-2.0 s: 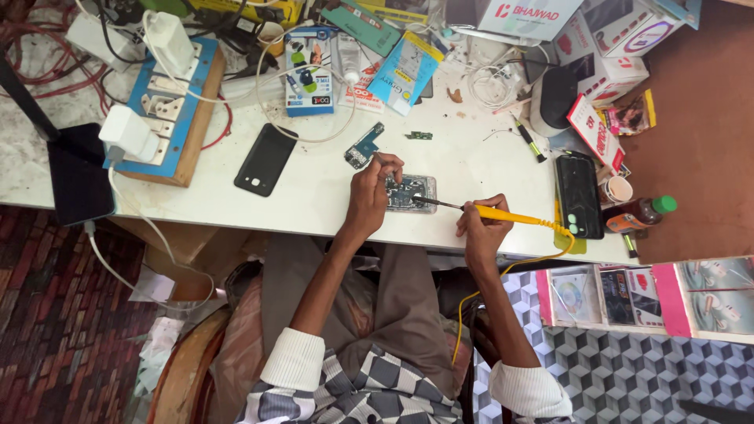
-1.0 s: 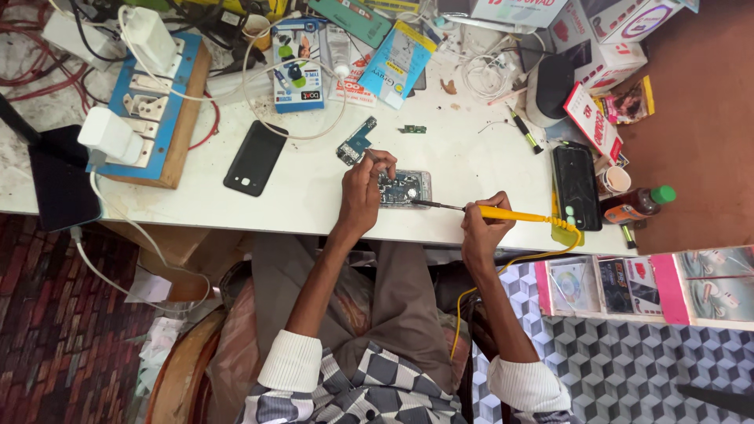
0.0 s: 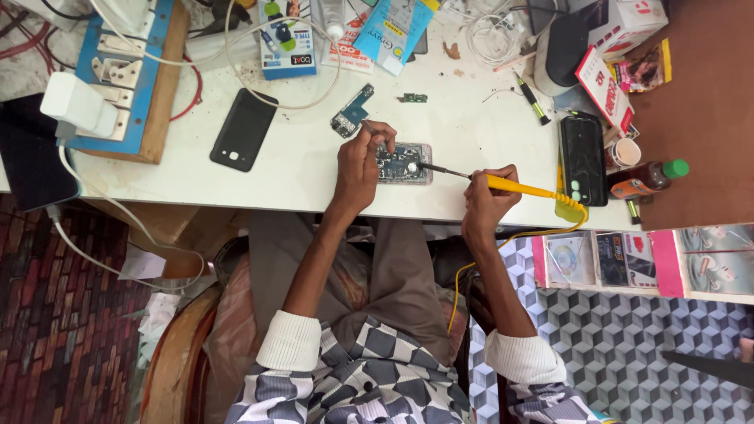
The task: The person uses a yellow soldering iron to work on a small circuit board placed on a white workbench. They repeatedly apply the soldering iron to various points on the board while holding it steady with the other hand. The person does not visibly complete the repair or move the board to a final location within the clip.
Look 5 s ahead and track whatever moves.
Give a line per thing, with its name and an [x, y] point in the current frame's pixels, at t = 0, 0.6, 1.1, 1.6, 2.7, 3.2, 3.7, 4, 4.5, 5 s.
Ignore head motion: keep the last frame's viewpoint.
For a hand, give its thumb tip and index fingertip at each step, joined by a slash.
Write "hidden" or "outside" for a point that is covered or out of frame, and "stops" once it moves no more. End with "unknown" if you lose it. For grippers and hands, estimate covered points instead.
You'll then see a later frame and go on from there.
yellow soldering iron: [497, 183] [496, 180] [494, 178] [491, 177] [495, 167] [499, 172] [494, 174] stops
right hand: [477, 171]/[489, 177] [475, 167]/[487, 172] [475, 165]/[485, 171] [472, 165]/[484, 172] [479, 159]/[488, 153] [489, 157]/[482, 162] [473, 157]/[479, 165] stops

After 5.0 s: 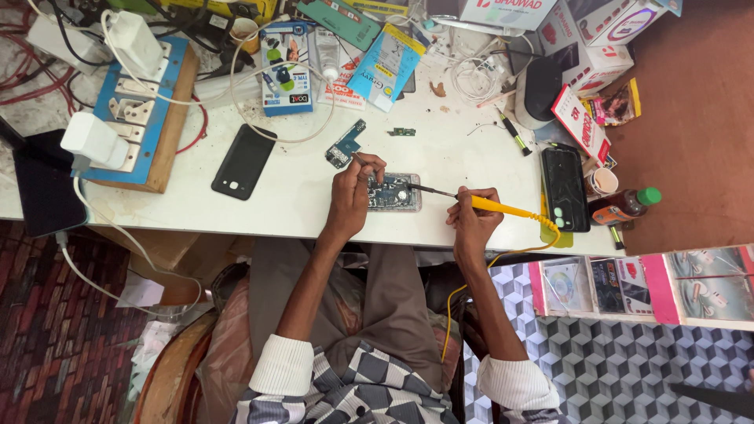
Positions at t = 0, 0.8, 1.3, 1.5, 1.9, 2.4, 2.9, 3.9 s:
yellow soldering iron: [482, 203] [482, 203] [481, 202] [481, 202] [481, 196] [474, 182] [484, 205] [486, 206]
metal tweezers: [365, 166] [364, 166] [365, 165] [366, 166] [367, 167] [368, 165] [334, 165] hidden
left hand: [368, 163]/[383, 165] [368, 162]/[381, 166] [369, 163]/[383, 167] [368, 162]/[383, 164] [369, 164]/[383, 167] [368, 163]/[384, 163] [335, 163]/[351, 153] [370, 222]/[360, 170]
right hand: [463, 186]/[468, 196] [464, 186]/[468, 196] [464, 186]/[468, 196] [462, 188]/[468, 196] [461, 183]/[469, 192] [451, 173]/[460, 184] [469, 189]/[471, 196] [467, 192]/[473, 200]

